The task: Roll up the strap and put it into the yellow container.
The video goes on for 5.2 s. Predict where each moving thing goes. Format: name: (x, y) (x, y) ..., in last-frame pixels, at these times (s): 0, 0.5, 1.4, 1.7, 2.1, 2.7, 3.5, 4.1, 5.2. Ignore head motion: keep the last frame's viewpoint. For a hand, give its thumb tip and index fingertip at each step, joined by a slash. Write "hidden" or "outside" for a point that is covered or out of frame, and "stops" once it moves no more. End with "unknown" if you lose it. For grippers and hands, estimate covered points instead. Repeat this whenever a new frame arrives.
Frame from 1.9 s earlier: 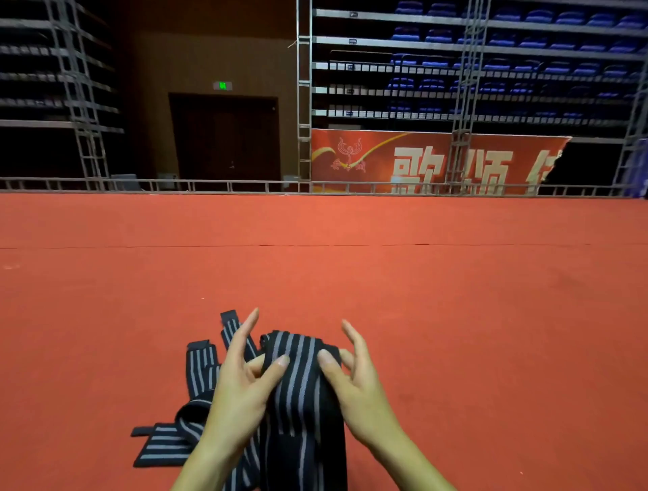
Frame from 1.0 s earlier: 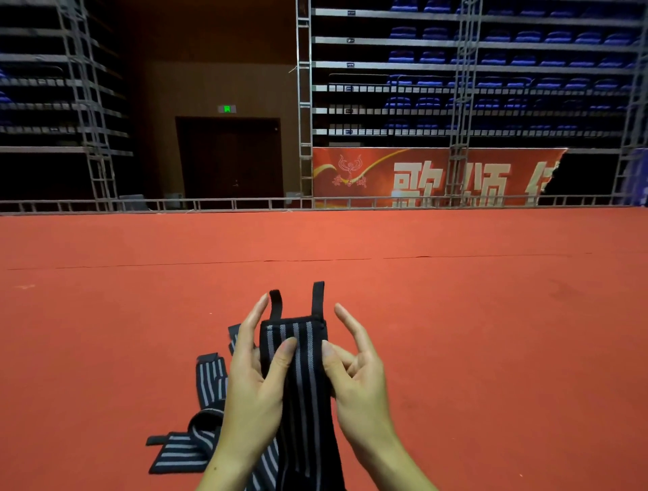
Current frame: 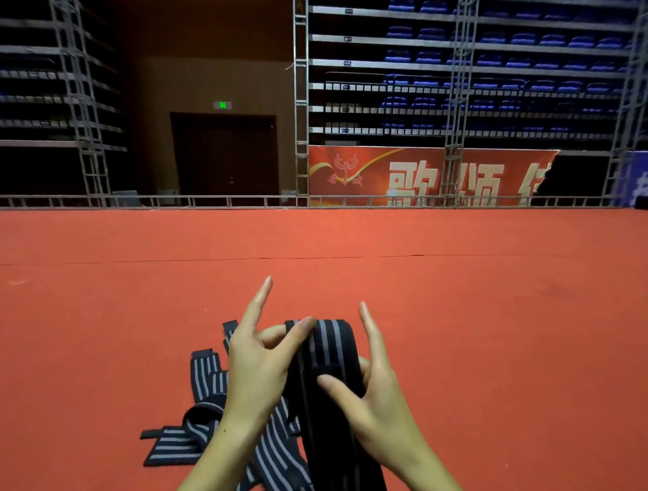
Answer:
black strap with grey stripes: (332, 400) (327, 383) (324, 369) (314, 378) (329, 375) (304, 364) (316, 365) (317, 374) (311, 389)
left hand: (308, 315)/(268, 268) (326, 352)/(293, 287) (306, 323)/(284, 272) (312, 307)/(287, 267) (297, 328)/(279, 263) (302, 306)/(266, 246) (285, 292)/(261, 253) (314, 309)/(288, 256) (304, 296)/(315, 308)
right hand: (323, 375)/(366, 298) (329, 297)/(361, 251) (329, 314)/(353, 270) (322, 341)/(351, 272) (336, 306)/(358, 256) (349, 315)/(352, 272) (338, 307)/(349, 275) (327, 320)/(345, 285) (330, 320)/(320, 305)

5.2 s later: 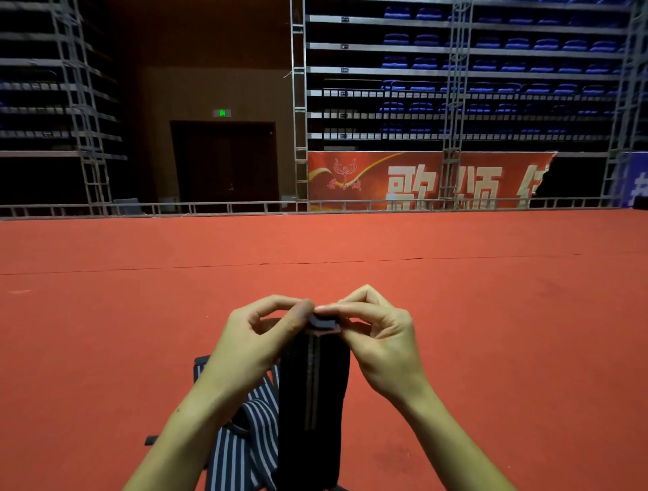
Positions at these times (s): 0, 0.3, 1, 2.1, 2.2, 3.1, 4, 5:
black strap with grey stripes: (313, 390) (308, 384) (309, 382) (317, 382) (316, 383) (322, 384) (321, 365) (322, 364)
left hand: (305, 300)/(315, 311) (308, 323)/(314, 309) (309, 333)/(304, 305) (310, 332)/(307, 305) (308, 336)/(303, 305) (317, 336)/(308, 288) (315, 324)/(319, 286) (321, 339)/(311, 285)
right hand: (331, 323)/(321, 308) (341, 322)/(323, 310) (329, 338)/(320, 321) (353, 340)/(336, 319) (352, 337)/(340, 307) (356, 350)/(344, 323) (345, 324)/(349, 287) (341, 333)/(347, 289)

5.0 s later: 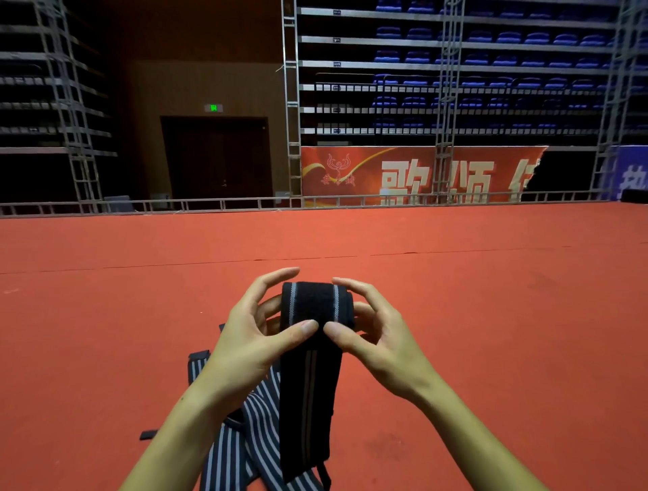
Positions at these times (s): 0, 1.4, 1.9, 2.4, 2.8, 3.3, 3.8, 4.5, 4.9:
black strap with grey stripes: (312, 354) (319, 357) (314, 351) (315, 348) (315, 341) (311, 334) (321, 317) (476, 367) outside
left hand: (311, 330)/(301, 278) (305, 346)/(300, 294) (304, 325)/(304, 299) (303, 347)/(305, 305) (300, 318)/(304, 293) (308, 347)/(302, 302) (325, 346)/(319, 289) (478, 400)/(470, 340) outside
right hand: (330, 324)/(336, 281) (331, 332)/(338, 288) (337, 353)/(339, 299) (336, 317)/(331, 302) (329, 346)/(337, 300) (328, 347)/(337, 296) (332, 328)/(339, 285) (471, 396)/(474, 323) outside

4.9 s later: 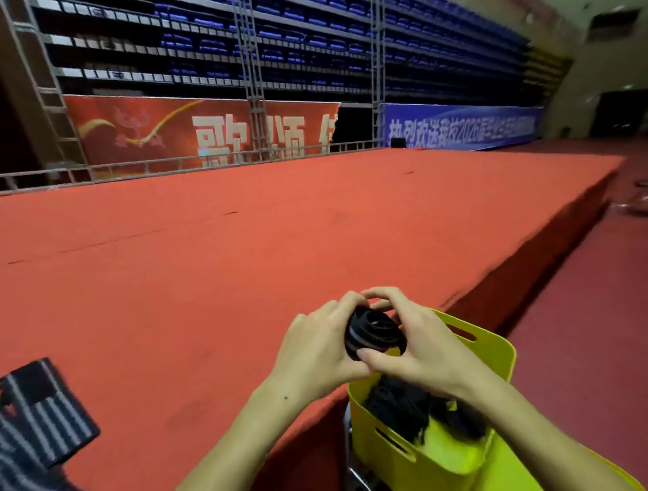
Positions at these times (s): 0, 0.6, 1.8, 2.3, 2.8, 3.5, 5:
black strap with grey stripes: (374, 333) (458, 388) (462, 427) (457, 417) (464, 421) (468, 415) (451, 406)
left hand: (373, 362)/(367, 312) (444, 413)/(443, 370) (450, 444)/(449, 396) (448, 445)/(449, 391) (454, 447)/(453, 396) (446, 432)/(454, 384) (441, 415)/(436, 367)
right hand: (362, 357)/(363, 297) (465, 402)/(445, 363) (457, 408)/(442, 370) unknown

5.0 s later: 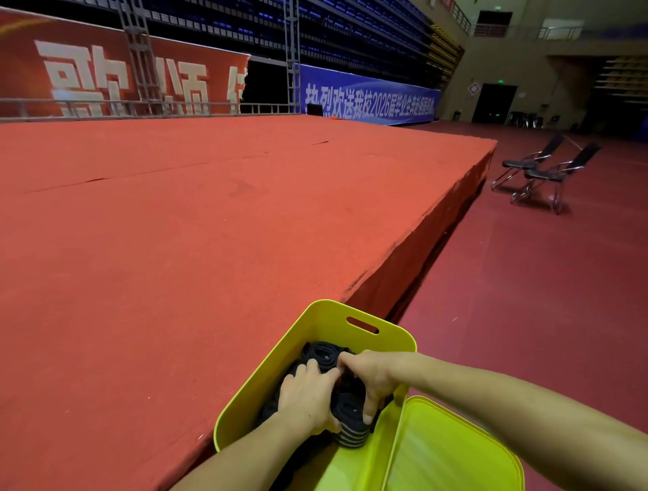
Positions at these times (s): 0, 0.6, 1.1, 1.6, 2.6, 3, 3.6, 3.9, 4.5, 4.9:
left hand: (341, 425)/(338, 367) (355, 427)/(335, 378) (360, 404)/(335, 361) (116, 355)/(100, 305) outside outside outside outside outside outside
right hand: (368, 422)/(346, 372) (368, 409)/(347, 366) (357, 373)/(350, 339) (161, 367)/(168, 319) outside outside outside outside outside outside

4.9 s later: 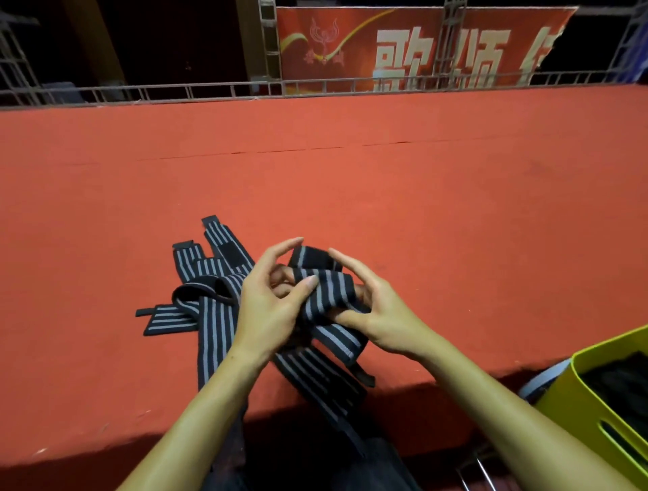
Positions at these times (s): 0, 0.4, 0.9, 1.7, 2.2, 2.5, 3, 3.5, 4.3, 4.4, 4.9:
black strap with grey stripes: (326, 299) (319, 283) (290, 280) (257, 249) (252, 254) (236, 252) (274, 289) (268, 296) (264, 285) (262, 272) (266, 273)
left hand: (311, 277)/(301, 244) (280, 263)/(257, 222) (216, 263)/(220, 233) (223, 263)/(207, 221) (240, 246)/(236, 248) (241, 247)/(235, 223) (248, 242)/(226, 201) (239, 254)/(214, 215) (245, 264)/(215, 216) (245, 255)/(211, 202) (227, 261)/(199, 202)
right hand: (333, 311)/(331, 252) (334, 284)/(339, 231) (335, 290)/(324, 242) (277, 265)/(274, 204) (257, 273)/(260, 202) (255, 256)/(251, 194) (270, 239)/(270, 190) (268, 262)/(274, 213) (257, 261)/(278, 230) (256, 243)/(278, 217) (266, 234)/(282, 210)

